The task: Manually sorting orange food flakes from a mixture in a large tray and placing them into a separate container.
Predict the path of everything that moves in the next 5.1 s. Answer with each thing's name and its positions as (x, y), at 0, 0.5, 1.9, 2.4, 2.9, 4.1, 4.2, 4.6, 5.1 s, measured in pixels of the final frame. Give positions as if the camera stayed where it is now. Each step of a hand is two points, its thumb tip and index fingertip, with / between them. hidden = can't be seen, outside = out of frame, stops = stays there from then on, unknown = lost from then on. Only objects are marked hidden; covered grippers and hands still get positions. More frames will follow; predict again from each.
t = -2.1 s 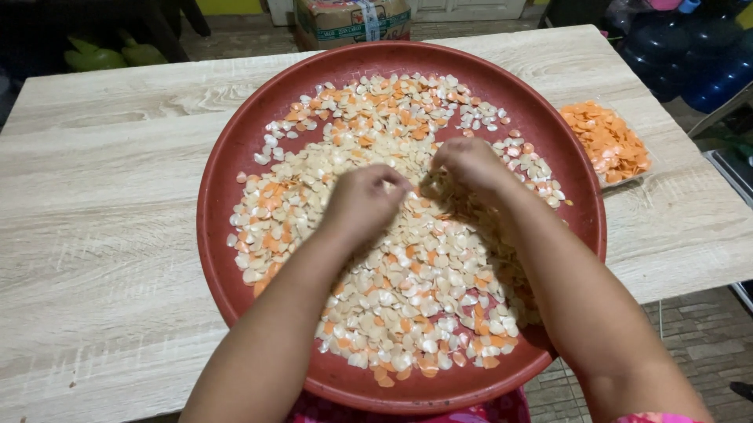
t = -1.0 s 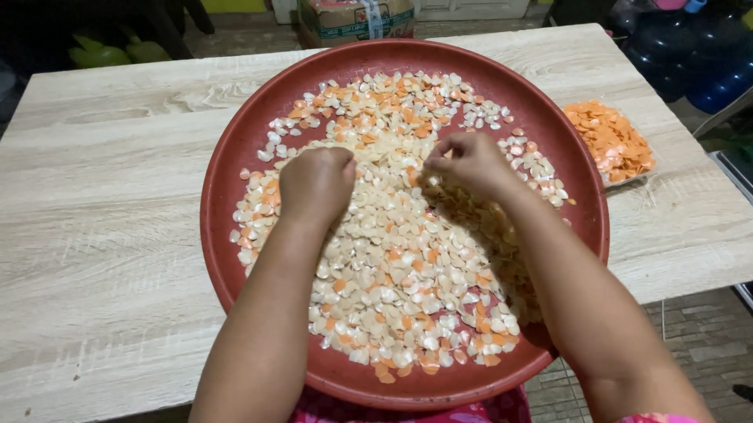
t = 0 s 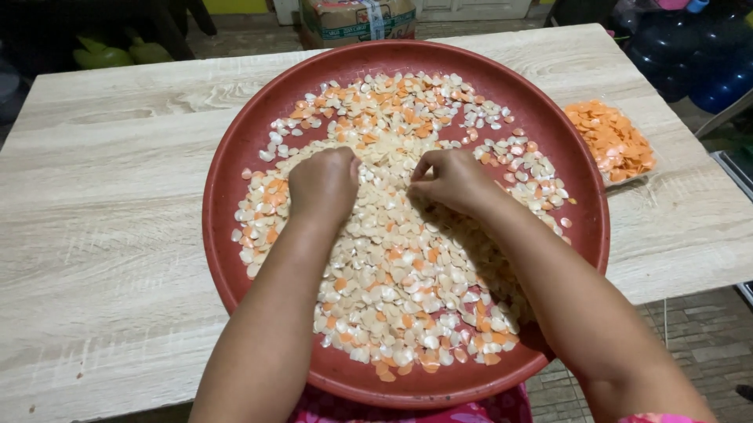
handful of orange flakes: hidden hidden (296, 153) hidden hidden (396, 199) (399, 195) (560, 94) hidden
left hand: (358, 167)/(353, 174) (339, 142)/(342, 148) (288, 122)/(307, 132) (349, 163)/(345, 164) (304, 122)/(311, 138) (351, 141)/(403, 135) (350, 139)/(401, 124) (329, 146)/(368, 120) (343, 142)/(378, 124)
right hand: (414, 194)/(415, 184) (418, 175)/(418, 176) (434, 153)/(437, 157) (422, 163)/(423, 162) (344, 190)/(339, 176) (401, 146)/(385, 182) (400, 149)/(382, 186) (558, 61)/(564, 77) (637, 81)/(646, 101)

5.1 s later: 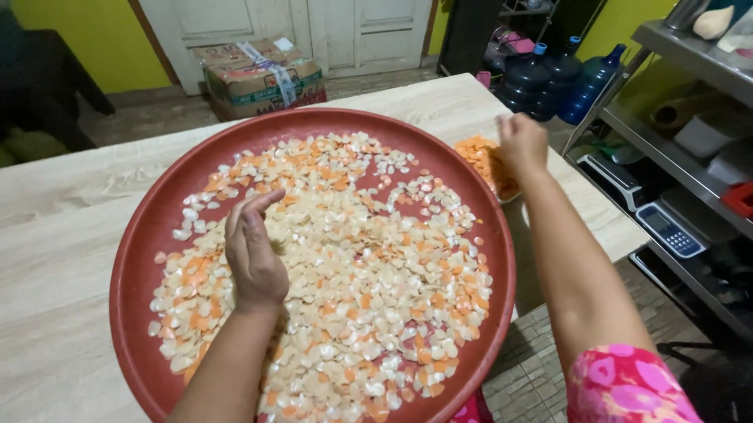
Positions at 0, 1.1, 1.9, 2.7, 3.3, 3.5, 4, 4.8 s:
left hand: (243, 215)/(278, 192) (256, 210)/(288, 203) (389, 307)/(386, 289) (268, 233)/(269, 223) (255, 269)/(258, 257) (259, 274)/(263, 251) (335, 300)/(359, 263) (284, 256)/(290, 236)
right hand: (497, 119)/(508, 133) (478, 118)/(484, 123) (358, 233)/(379, 226) (344, 240)/(339, 227) (363, 281)/(353, 273) (372, 251)/(368, 243) (366, 225)/(362, 212) (356, 320)/(340, 323)

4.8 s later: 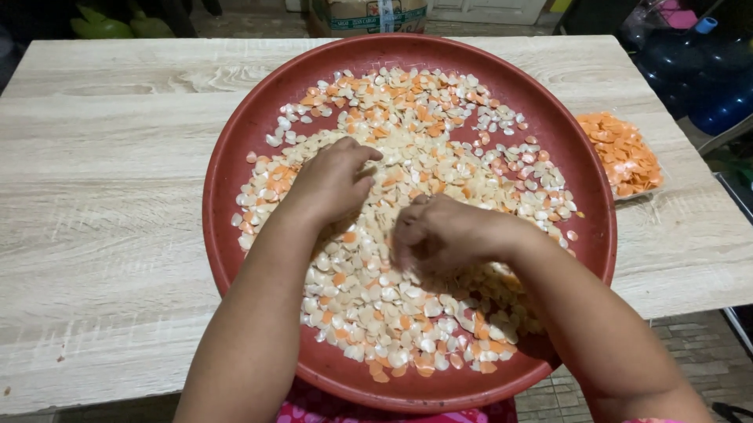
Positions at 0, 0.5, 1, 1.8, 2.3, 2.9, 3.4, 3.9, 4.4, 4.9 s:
left hand: (368, 187)/(378, 168) (383, 186)/(385, 177) (383, 181)/(382, 180) (375, 170)/(382, 163) (366, 163)/(381, 159) (391, 197)/(390, 191) (389, 181)/(385, 177) (395, 172)/(393, 170) (384, 165)/(382, 166) (427, 219)/(427, 207)
right hand: (427, 272)/(409, 270) (481, 187)/(472, 172) (407, 191)/(400, 177) (414, 190)/(413, 180) (411, 191)/(407, 184) (410, 194)/(408, 182) (429, 163)/(438, 158) (439, 192)/(441, 189) (444, 206)/(439, 201) (443, 209)/(440, 199)

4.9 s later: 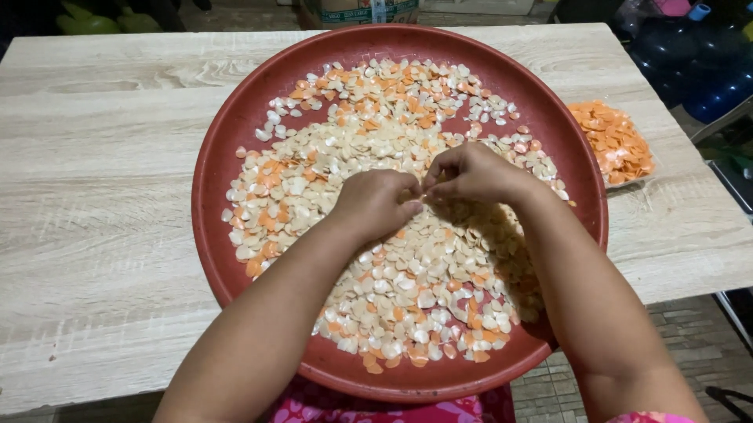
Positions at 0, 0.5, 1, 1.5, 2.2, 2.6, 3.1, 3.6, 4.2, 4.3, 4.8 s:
left hand: (419, 210)/(419, 198) (375, 180)/(375, 175) (392, 231)/(403, 227) (392, 240)/(392, 233) (387, 219)/(384, 221) (384, 218)/(383, 220) (375, 210)/(376, 212) (385, 210)/(387, 211) (395, 202)/(397, 202) (394, 200)/(396, 201) (367, 158)/(373, 158)
right hand: (435, 200)/(433, 190) (446, 167)/(437, 163) (407, 202)/(403, 192) (419, 169)/(413, 167) (400, 227)/(396, 230) (399, 236)/(399, 235) (428, 191)/(414, 187) (397, 232)/(397, 234) (406, 241)/(398, 244) (398, 260)/(392, 260) (402, 242)/(394, 242)

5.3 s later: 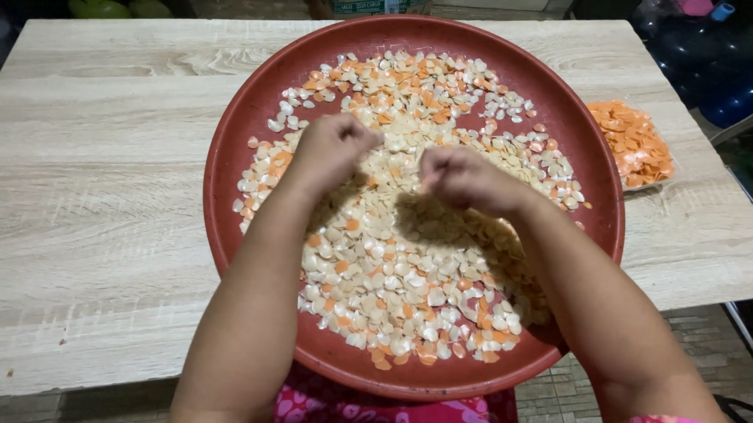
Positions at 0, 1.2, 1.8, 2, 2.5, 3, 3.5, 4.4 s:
small bunch of orange flakes: hidden hidden (487, 143) (510, 138) hidden hidden hidden hidden
left hand: (378, 138)/(372, 147) (363, 139)/(361, 141) (388, 142)/(384, 132) (386, 191)/(384, 185) (393, 168)/(391, 169) (354, 125)/(365, 128) (407, 178)/(407, 168) (361, 170)/(368, 168)
right hand: (436, 188)/(429, 190) (410, 170)/(408, 166) (467, 123)/(467, 126) (511, 107)/(495, 110) (495, 131)/(499, 128) (432, 177)/(424, 180) (430, 216)/(422, 204) (442, 210)/(440, 210)

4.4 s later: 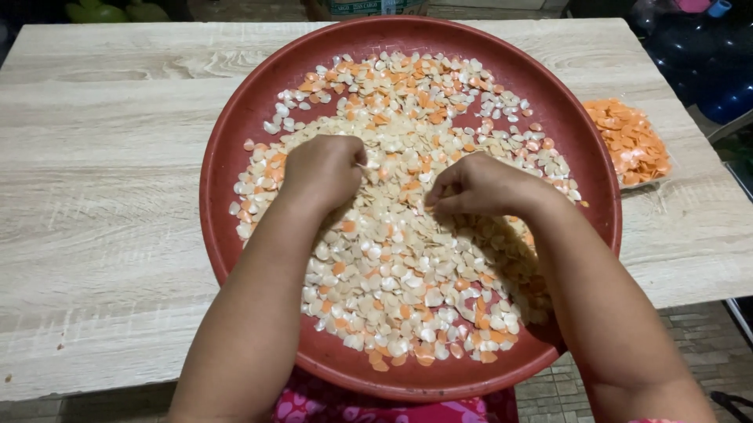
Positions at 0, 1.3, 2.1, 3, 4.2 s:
left hand: (356, 172)/(363, 170) (367, 164)/(365, 164) (386, 174)/(378, 179) (407, 166)/(405, 168) (409, 198)/(404, 199)
right hand: (437, 211)/(435, 211) (443, 148)/(437, 146) (423, 174)/(421, 167) (430, 179)/(425, 168) (415, 186)/(409, 177)

